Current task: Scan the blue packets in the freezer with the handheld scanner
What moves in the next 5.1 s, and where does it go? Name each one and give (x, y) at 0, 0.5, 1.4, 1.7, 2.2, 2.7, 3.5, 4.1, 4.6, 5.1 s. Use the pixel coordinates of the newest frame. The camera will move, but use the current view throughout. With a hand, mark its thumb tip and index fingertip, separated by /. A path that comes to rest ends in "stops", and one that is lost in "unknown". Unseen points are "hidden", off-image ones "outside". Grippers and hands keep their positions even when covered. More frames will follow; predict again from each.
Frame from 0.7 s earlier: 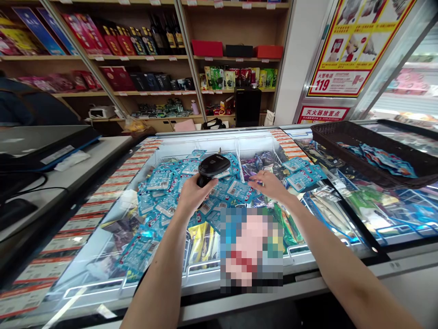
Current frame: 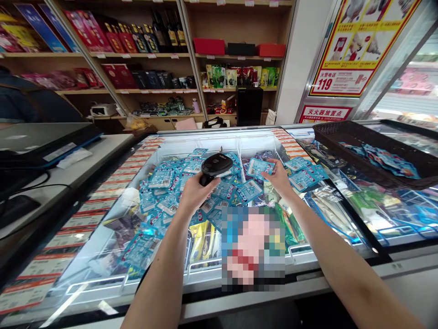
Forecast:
black handheld barcode scanner: (216, 166) (219, 168) (228, 176) (229, 177) (229, 175) (237, 171) (233, 171) (224, 166) stops
blue packet: (260, 168) (264, 164) (262, 166) (262, 166) (261, 166) (264, 163) (269, 162) (291, 164) stops
blue packet: (250, 190) (250, 190) (250, 190) (250, 190) (250, 190) (250, 190) (250, 190) (250, 190) (255, 183) (264, 172)
left hand: (219, 181)/(214, 184) (223, 183)/(216, 187) (230, 191)/(224, 191) (231, 191)/(224, 192) (231, 190)/(225, 191) (237, 184)/(230, 186) (235, 183)/(229, 184) (227, 180)/(221, 181) stops
right hand: (262, 173)/(267, 163) (270, 168)/(269, 165) (270, 167)/(268, 164) (269, 167)/(268, 164) (270, 167)/(268, 164) (272, 166)/(269, 163) (277, 164)/(280, 156) (284, 165)/(283, 158) (253, 189)/(253, 174) (265, 170)/(271, 165)

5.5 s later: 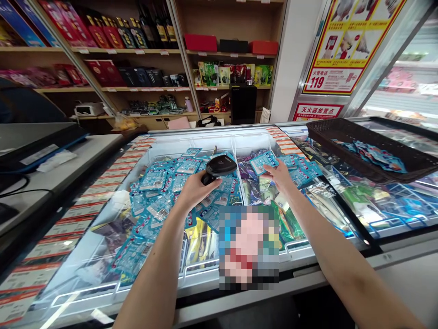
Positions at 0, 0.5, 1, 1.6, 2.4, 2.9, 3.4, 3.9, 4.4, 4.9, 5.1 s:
black handheld barcode scanner: (220, 166) (221, 169) (225, 173) (226, 173) (217, 167) (217, 167) (217, 166) (217, 166) (216, 167) (213, 169) (210, 169)
blue packet: (264, 163) (259, 163) (259, 163) (259, 163) (277, 162) (286, 161) (283, 162) (279, 160) (273, 161) stops
blue packet: hidden hidden hidden hidden hidden hidden hidden hidden (226, 184) (233, 180) (234, 176)
left hand: (222, 181)/(216, 181) (223, 184)/(218, 183) (226, 187)/(221, 188) (227, 187)/(221, 189) (221, 181)/(215, 184) (220, 181)/(215, 183) (219, 181)/(214, 182) (219, 181)/(213, 183) (218, 181)/(213, 182) (216, 181)/(211, 182) (213, 183)/(209, 184)

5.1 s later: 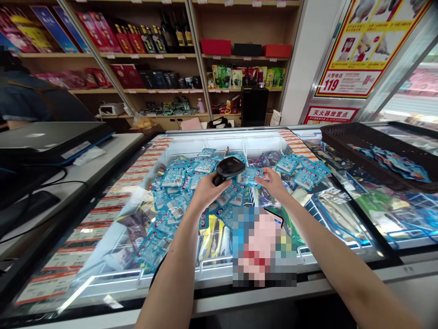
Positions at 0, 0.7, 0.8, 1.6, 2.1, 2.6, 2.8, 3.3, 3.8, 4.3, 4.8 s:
black handheld barcode scanner: (229, 168) (236, 176) (238, 178) (243, 181) (239, 176) (226, 166) (223, 164) (223, 165) (224, 165) (230, 167) (242, 178)
blue packet: (251, 176) (261, 170) (262, 172) (265, 170) (268, 167) (297, 164) stops
blue packet: hidden hidden hidden hidden hidden hidden hidden (238, 183) (241, 182) (268, 168) (269, 169)
left hand: (231, 182)/(226, 183) (238, 190)/(233, 190) (239, 191)/(234, 192) (243, 194)/(236, 195) (241, 189)/(235, 189) (229, 179)/(223, 180) (227, 177)/(221, 178) (226, 178)/(220, 180) (228, 178)/(221, 180) (233, 181)/(226, 183) (244, 191)/(237, 191)
right hand: (255, 178)/(258, 173) (268, 172)/(268, 167) (270, 172)/(269, 166) (273, 170)/(273, 163) (279, 167)/(280, 160) (306, 166)/(309, 160) (296, 167)/(296, 159) (249, 193)/(242, 186) (244, 187)/(250, 185) (277, 168)/(281, 165) (279, 171)/(281, 168)

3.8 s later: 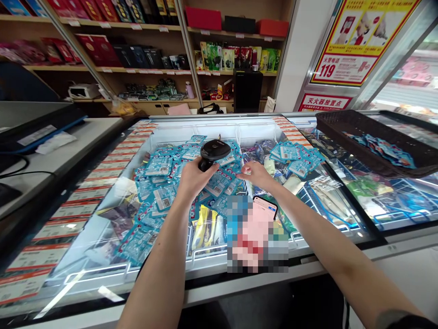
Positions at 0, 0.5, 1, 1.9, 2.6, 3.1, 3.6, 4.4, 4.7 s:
black handheld barcode scanner: (214, 152) (220, 154) (234, 165) (235, 165) (221, 155) (217, 153) (210, 150) (222, 156) (228, 161)
blue packet: (233, 170) (261, 155) (263, 157) (262, 159) (288, 152) stops
blue packet: hidden hidden hidden hidden hidden hidden (233, 172) (254, 155) (253, 155)
left hand: (218, 166)/(212, 168) (224, 168)/(217, 172) (236, 179)/(229, 179) (236, 179)/(229, 182) (225, 170)/(219, 173) (221, 168)/(214, 171) (214, 164)/(209, 167) (224, 171)/(219, 174) (230, 177)/(224, 178)
right hand: (237, 176)/(243, 174) (271, 155)/(276, 153) (273, 158)/(275, 155) (272, 159)/(274, 157) (300, 152)/(303, 148) (295, 160)/(293, 155) (239, 177)/(242, 174) (260, 157)/(266, 155) (260, 155)/(264, 155)

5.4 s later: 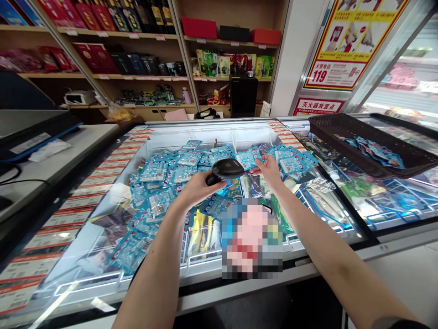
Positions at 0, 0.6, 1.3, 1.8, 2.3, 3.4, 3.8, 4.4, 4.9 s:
black handheld barcode scanner: (226, 170) (223, 167) (205, 156) (204, 156) (210, 158) (233, 161) (232, 162) (233, 165) (216, 156)
blue packet: (249, 159) (250, 159) (274, 159) (274, 162) (274, 162) hidden hidden hidden hidden
blue packet: hidden hidden hidden (223, 165) (238, 162) (254, 151) (254, 152) (254, 152) (278, 152)
left hand: (227, 184)/(220, 186) (225, 181)/(218, 182) (209, 170)/(205, 174) (209, 170)/(204, 175) (214, 173)/(207, 177) (235, 175)/(228, 178) (234, 177)/(227, 179) (235, 178)/(227, 181) (220, 170)/(213, 175)
right hand: (256, 159)/(260, 158) (258, 158)/(261, 156) (270, 157)/(269, 150) (230, 176)/(224, 169) (234, 170)/(242, 162) (261, 154)/(264, 159) (261, 154)/(265, 160) (262, 154)/(266, 160) (287, 153)/(290, 147)

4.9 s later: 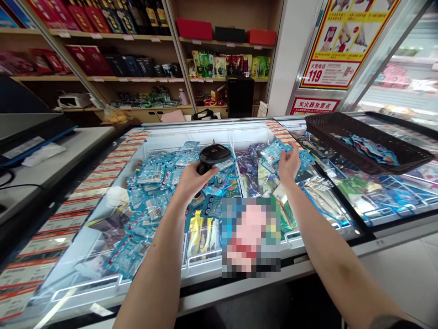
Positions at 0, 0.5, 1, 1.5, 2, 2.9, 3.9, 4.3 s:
black handheld barcode scanner: (214, 156) (211, 156) (199, 152) (208, 157) (217, 162) (225, 167) (202, 154) (200, 154)
blue packet: (275, 152) (281, 156) (282, 163) (282, 163) (282, 163) (282, 163) hidden hidden
blue packet: hidden hidden (215, 204) (237, 175) (251, 157) (248, 155) (271, 157) (270, 157)
left hand: (218, 170)/(211, 176) (215, 170)/(209, 175) (206, 165)/(203, 169) (212, 171)/(206, 174) (220, 176)/(214, 179) (227, 180)/(219, 183) (207, 168)/(202, 173) (206, 168)/(202, 173)
right hand: (284, 152)/(287, 147) (282, 156)/(280, 150) (223, 208)/(222, 193) (239, 183)/(240, 170) (255, 158)/(258, 156) (253, 158)/(256, 154) (278, 156)/(281, 147) (223, 163)/(221, 156)

